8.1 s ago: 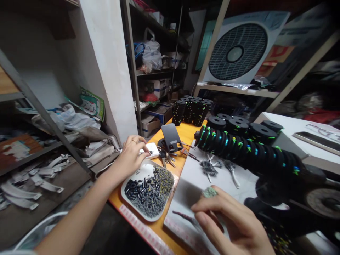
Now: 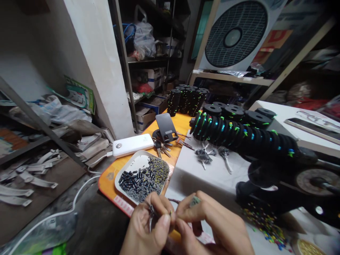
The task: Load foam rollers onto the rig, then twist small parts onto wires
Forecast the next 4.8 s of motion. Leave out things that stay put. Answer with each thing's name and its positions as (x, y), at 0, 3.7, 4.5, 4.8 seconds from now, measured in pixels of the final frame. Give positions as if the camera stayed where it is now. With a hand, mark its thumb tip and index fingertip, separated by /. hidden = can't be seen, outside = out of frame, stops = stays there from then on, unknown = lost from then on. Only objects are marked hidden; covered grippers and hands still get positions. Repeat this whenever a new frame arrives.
bundle of wires with gray beads: (151, 212) hidden (116, 215) (132, 209)
dark wire bunch with orange bead: (175, 202) (175, 202) (175, 202) (191, 208)
right hand: (183, 220)/(184, 230) (176, 211)/(167, 217) (192, 207)/(181, 214) (205, 183)/(208, 196)

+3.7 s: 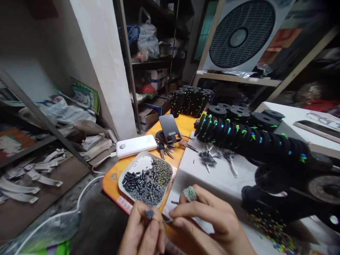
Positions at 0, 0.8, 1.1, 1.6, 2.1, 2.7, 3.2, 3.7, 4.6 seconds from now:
bundle of wires with gray beads: hidden (120, 217) (136, 212) (152, 206) (153, 223) (155, 230) (145, 230) outside (149, 209)
dark wire bunch with orange bead: (176, 203) (176, 203) (194, 212) (168, 208) (169, 214) (165, 221) (155, 224) outside (159, 209)
right hand: (180, 215)/(172, 221) (198, 212)/(186, 219) (211, 187)/(214, 202) (190, 208)/(185, 221) (179, 218)/(170, 216) (176, 225)/(168, 225) (175, 237)/(170, 246) (175, 251)/(170, 252) (178, 226)/(173, 235)

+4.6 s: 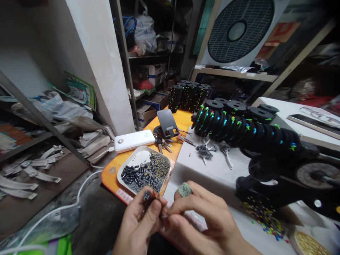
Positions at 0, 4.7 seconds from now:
bundle of wires with gray beads: (148, 198) (151, 219)
dark wire bunch with orange bead: (157, 197) (161, 215)
left hand: (163, 201)/(162, 204) (157, 216)/(161, 204)
right hand: (175, 212)/(170, 220) (189, 200)/(181, 205)

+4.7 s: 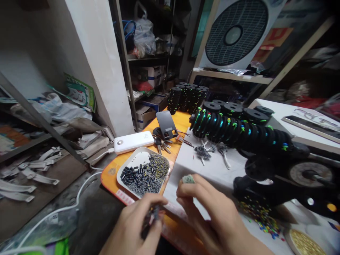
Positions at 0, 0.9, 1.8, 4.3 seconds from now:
bundle of wires with gray beads: (150, 218) (166, 184) (168, 199) hidden
dark wire bunch with orange bead: (160, 214) (172, 185) hidden hidden
left hand: (156, 215)/(160, 204) (165, 184)/(169, 187) (171, 200)/(170, 205) unknown
right hand: (187, 199)/(179, 204) (177, 200)/(173, 209) (178, 207)/(172, 210) (178, 213)/(169, 220)

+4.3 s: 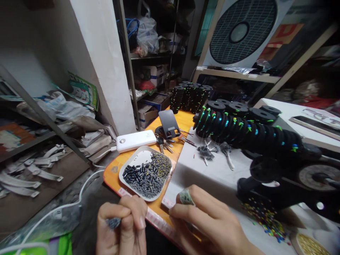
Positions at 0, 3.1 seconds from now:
right hand: (181, 213)/(171, 220) (177, 223)/(165, 210)

